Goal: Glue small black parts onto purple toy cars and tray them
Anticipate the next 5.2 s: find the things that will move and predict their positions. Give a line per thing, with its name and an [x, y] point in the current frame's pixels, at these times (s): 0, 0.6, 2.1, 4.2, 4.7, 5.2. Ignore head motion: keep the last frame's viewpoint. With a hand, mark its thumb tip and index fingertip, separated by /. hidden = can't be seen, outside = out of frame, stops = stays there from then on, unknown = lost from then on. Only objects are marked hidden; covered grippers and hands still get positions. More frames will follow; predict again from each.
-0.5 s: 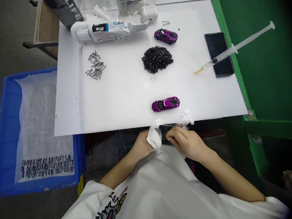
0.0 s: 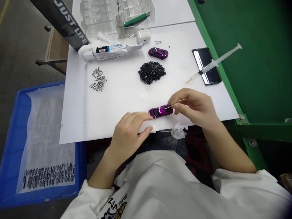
purple toy car: [161, 111] [156, 111] [158, 116] outside outside hidden
thin black trim piece: [172, 104] [160, 105] hidden hidden hidden hidden
left hand: [148, 128]/[151, 122] [153, 110]/[154, 104] [152, 116]/[156, 110] unknown
right hand: [173, 107]/[172, 107] [166, 103]/[165, 104] [174, 104]/[165, 103] unknown

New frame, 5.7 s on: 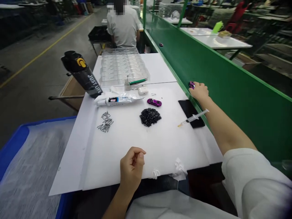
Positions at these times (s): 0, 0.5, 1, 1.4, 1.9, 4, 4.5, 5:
purple toy car: [192, 85] [184, 102] [172, 127] [158, 156] [159, 153] [157, 149] stops
glue syringe: [193, 117] [193, 117] [193, 117] [195, 118] [205, 122] [188, 127] [198, 151] [197, 154]
left hand: [142, 152]/[145, 156] [142, 152]/[146, 156] [143, 153]/[147, 156] [155, 161]/[155, 152] [153, 158]/[154, 152] [152, 152]/[152, 149] stops
right hand: [191, 89]/[195, 83] [193, 93]/[200, 88] unknown

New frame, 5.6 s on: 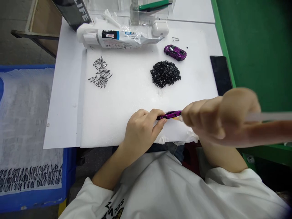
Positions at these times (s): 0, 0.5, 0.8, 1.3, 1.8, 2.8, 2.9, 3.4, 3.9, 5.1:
purple toy car: [170, 115] [170, 115] [170, 115] [170, 114] [170, 114] [169, 115] [169, 115] [170, 114] [170, 114] [168, 122]
glue syringe: [236, 101] [239, 83] stops
tiny black plastic part: hidden hidden hidden [179, 78] [178, 79] [173, 117] [170, 118] [168, 117] [167, 118] hidden
left hand: [164, 119]/[163, 116] [163, 119]/[163, 115] [163, 119]/[162, 115] [163, 118]/[163, 115] [163, 118]/[163, 115] [164, 119]/[163, 115] [164, 119]/[163, 115] [163, 119]/[162, 114] [163, 119]/[163, 114] [156, 141]/[149, 134]

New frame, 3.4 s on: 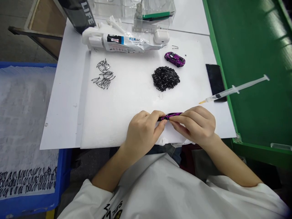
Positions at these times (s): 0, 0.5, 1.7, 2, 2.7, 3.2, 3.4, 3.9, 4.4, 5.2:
purple toy car: [170, 116] [170, 117] [168, 124] [168, 124] [168, 124] [168, 124] [168, 124] [168, 124] [168, 124] [167, 120]
white wiping cloth: [162, 141] hidden hidden [159, 140] [152, 152] [157, 155] [158, 153] [162, 152] [161, 141] [161, 141]
thin black trim piece: hidden hidden hidden hidden [139, 117] [168, 157] [168, 156] [171, 160] [188, 122] [177, 117]
left hand: [164, 120]/[163, 116] [164, 121]/[164, 116] [155, 143]/[148, 136] [152, 147]/[152, 148] [151, 151]/[152, 159] [173, 163]/[166, 162] [172, 161]/[164, 160] [177, 164]/[166, 160] [158, 150]/[159, 148] [171, 121]/[176, 121]
right hand: [171, 119]/[171, 121] [170, 119]/[170, 120] [114, 77]/[119, 76] [112, 76]/[117, 76] [141, 111]/[154, 118] [170, 159]/[170, 158] [171, 157]/[169, 155] [175, 158]/[175, 159] [194, 123]/[193, 124] [183, 119]/[178, 117]

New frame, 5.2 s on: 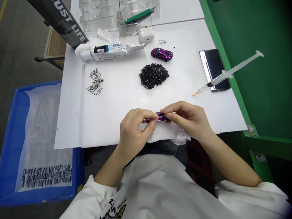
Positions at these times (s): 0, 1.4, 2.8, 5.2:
purple toy car: outside outside outside [228, 21]
left hand: [155, 118]/[157, 118] [152, 125]/[155, 116] [147, 125]/[151, 116] unknown
right hand: [166, 115]/[163, 113] [173, 117]/[163, 116] [167, 124]/[160, 114] [219, 26]/[233, 21]

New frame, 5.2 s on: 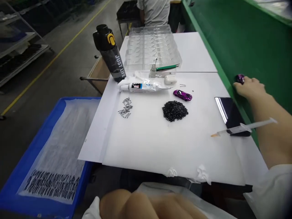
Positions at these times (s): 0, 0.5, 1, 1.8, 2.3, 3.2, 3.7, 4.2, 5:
purple toy car: [240, 79] [231, 104] [213, 158] [178, 151] [177, 146] stops
glue syringe: [244, 128] [244, 128] [244, 128] [263, 145] [247, 153] [224, 164] [225, 164] [225, 163] [220, 166]

